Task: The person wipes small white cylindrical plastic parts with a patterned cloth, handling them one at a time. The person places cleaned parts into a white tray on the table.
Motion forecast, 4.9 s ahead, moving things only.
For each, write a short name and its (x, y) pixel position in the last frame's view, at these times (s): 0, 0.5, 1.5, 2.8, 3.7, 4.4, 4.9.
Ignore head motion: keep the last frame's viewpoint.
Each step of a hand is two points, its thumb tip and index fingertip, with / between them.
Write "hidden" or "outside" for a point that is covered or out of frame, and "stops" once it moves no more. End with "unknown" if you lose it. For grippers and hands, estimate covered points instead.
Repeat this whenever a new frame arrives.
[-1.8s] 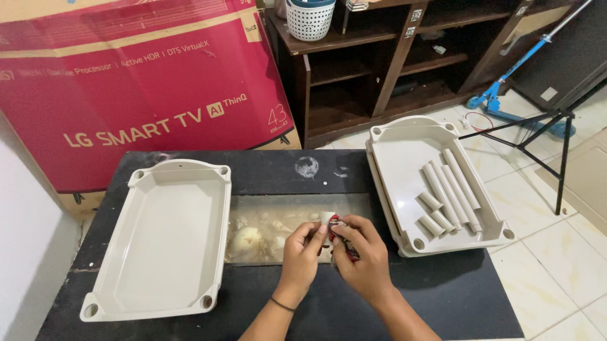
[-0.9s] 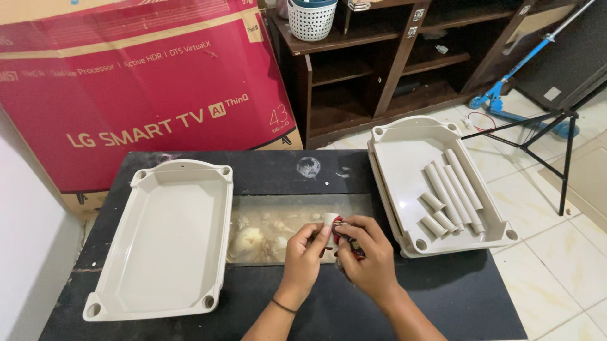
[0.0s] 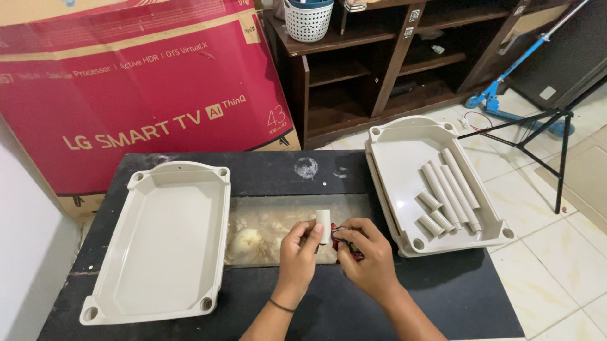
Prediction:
right hand: (342, 244)/(338, 233) (343, 245)/(338, 235) (347, 231)/(343, 221) (337, 236)/(342, 220) (336, 232)/(339, 221) (337, 237)/(338, 227) (340, 232)/(342, 223)

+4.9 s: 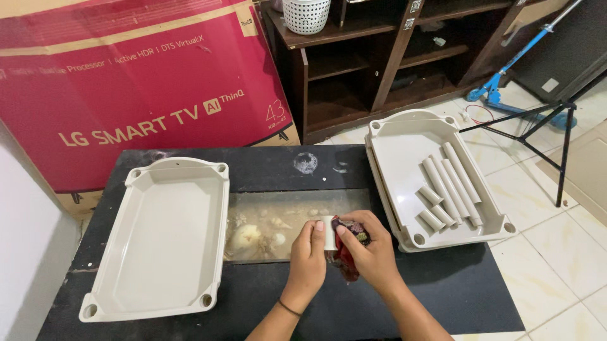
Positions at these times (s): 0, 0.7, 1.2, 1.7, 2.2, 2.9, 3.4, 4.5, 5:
left hand: (320, 224)/(331, 229) (325, 225)/(330, 234) (322, 226)/(329, 236) (315, 223)/(321, 233) (315, 223)/(329, 235) (309, 221)/(325, 234) (309, 220)/(328, 236) (311, 222)/(318, 232) (312, 222)/(317, 235)
right hand: (341, 229)/(343, 219) (342, 229)/(347, 219) (339, 233)/(343, 222) (334, 248)/(333, 237) (342, 246)/(338, 236) (334, 244)/(333, 235) (338, 239)/(335, 226) (334, 241)/(330, 232) (333, 242)/(331, 233)

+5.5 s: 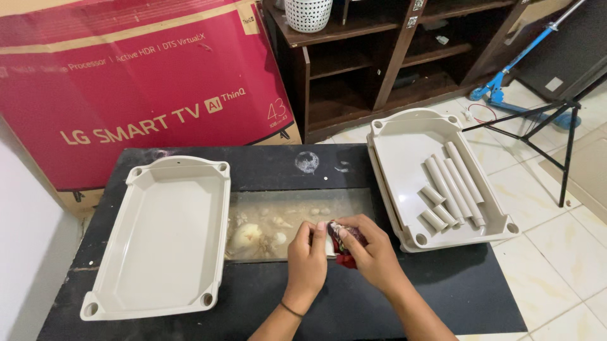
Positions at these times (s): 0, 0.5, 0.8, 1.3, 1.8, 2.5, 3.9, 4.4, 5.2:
red patterned cloth: (345, 243) (343, 245) (346, 246) (346, 250) (351, 243) (349, 249) (348, 245) (343, 254) (347, 257)
right hand: (340, 233)/(337, 225) (340, 239)/(334, 229) (344, 238)/(338, 228) (334, 245)/(331, 233) (341, 232)/(340, 225) (337, 243)/(335, 232) (338, 236)/(337, 226) (331, 246)/(327, 238) (336, 251)/(333, 243)

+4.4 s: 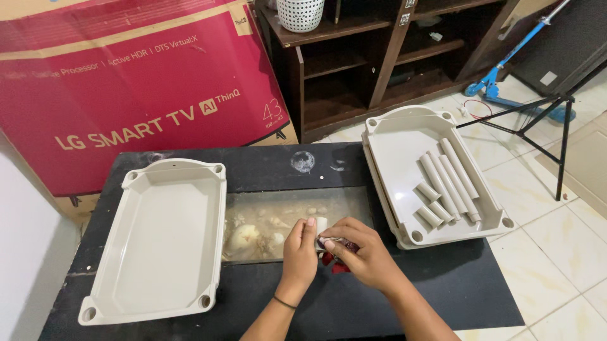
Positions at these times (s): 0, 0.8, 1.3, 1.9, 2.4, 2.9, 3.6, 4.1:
short white plastic tube: (321, 230) (325, 233) (329, 239) (326, 235) (324, 236) (318, 228) (316, 222) (313, 223)
red patterned cloth: (338, 252) (342, 254) (347, 244) (343, 253) (344, 244) (342, 241) stops
left hand: (311, 220)/(319, 232) (315, 220)/(323, 235) (320, 223)/(329, 236) (312, 222)/(329, 230) (311, 224)/(328, 233) (310, 216)/(320, 225) (317, 221)/(319, 213) (314, 219)/(315, 214)
right hand: (326, 244)/(323, 236) (331, 249)/(328, 240) (340, 233)/(337, 225) (333, 247)/(329, 237) (336, 236)/(335, 226) (339, 232)/(338, 224) (333, 233)/(336, 228) (327, 242)/(330, 229)

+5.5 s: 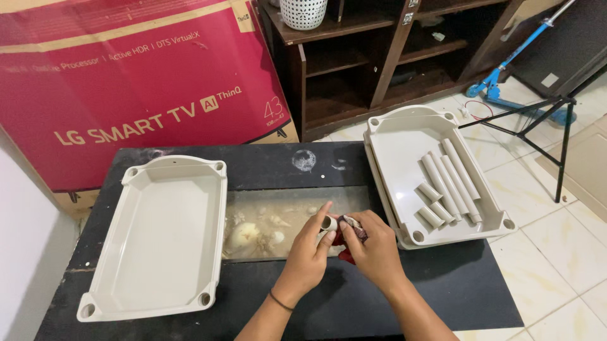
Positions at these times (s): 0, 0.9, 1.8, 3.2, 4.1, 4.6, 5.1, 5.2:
short white plastic tube: (327, 226) (331, 222) (324, 227) (316, 224) (305, 219) (299, 227) (287, 233) (282, 233)
red patterned cloth: (349, 235) (350, 237) (352, 244) (381, 228) (334, 255) (352, 245) stops
left hand: (333, 231)/(331, 200) (332, 229)/(337, 207) (328, 237)/(328, 202) (309, 215)/(319, 216) (307, 223)/(303, 212) (302, 234)/(294, 225) (293, 240)/(289, 223) (287, 235)/(286, 225)
right hand: (345, 225)/(345, 218) (347, 224)/(346, 218) (345, 232)/(349, 225) (350, 229)/(341, 218) (322, 232)/(319, 216) (305, 243)/(304, 220) (289, 244)/(290, 226) (287, 242)/(285, 226)

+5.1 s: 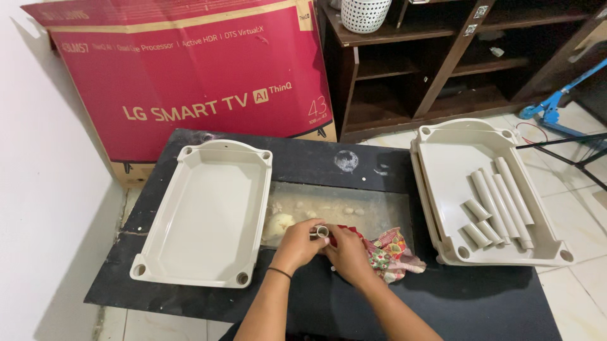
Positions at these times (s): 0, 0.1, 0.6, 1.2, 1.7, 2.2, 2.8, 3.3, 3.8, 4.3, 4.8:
short white plastic tube: (322, 233) (317, 233) (289, 220) (306, 224) stops
red patterned cloth: (385, 254) (385, 254) (386, 254) (368, 258) (368, 258) (368, 258) (368, 258) (426, 288) (456, 302) (408, 309) (429, 300)
short white plastic tube: (477, 236) (477, 236) (477, 236) (477, 236) (477, 236) (476, 239) (419, 213) (378, 253) (382, 259) (371, 277) (385, 285)
left hand: (327, 241)/(323, 223) (321, 236)/(320, 225) (291, 219)/(288, 211) (335, 225)/(325, 206) (490, 249)/(489, 238) (474, 236)/(479, 231) (425, 208)/(414, 186) (384, 249)/(369, 224) (383, 265)/(383, 244) (379, 298)/(368, 255) (378, 296)/(378, 284)
right hand: (322, 245)/(324, 227) (320, 243)/(320, 226) (334, 246)/(336, 225) (389, 232)/(393, 222) (506, 251)/(511, 247) (487, 248)/(489, 247) (455, 257)/(466, 238) (388, 286)/(385, 264) (465, 299)/(455, 275) (418, 331)/(413, 307) outside/(399, 313)

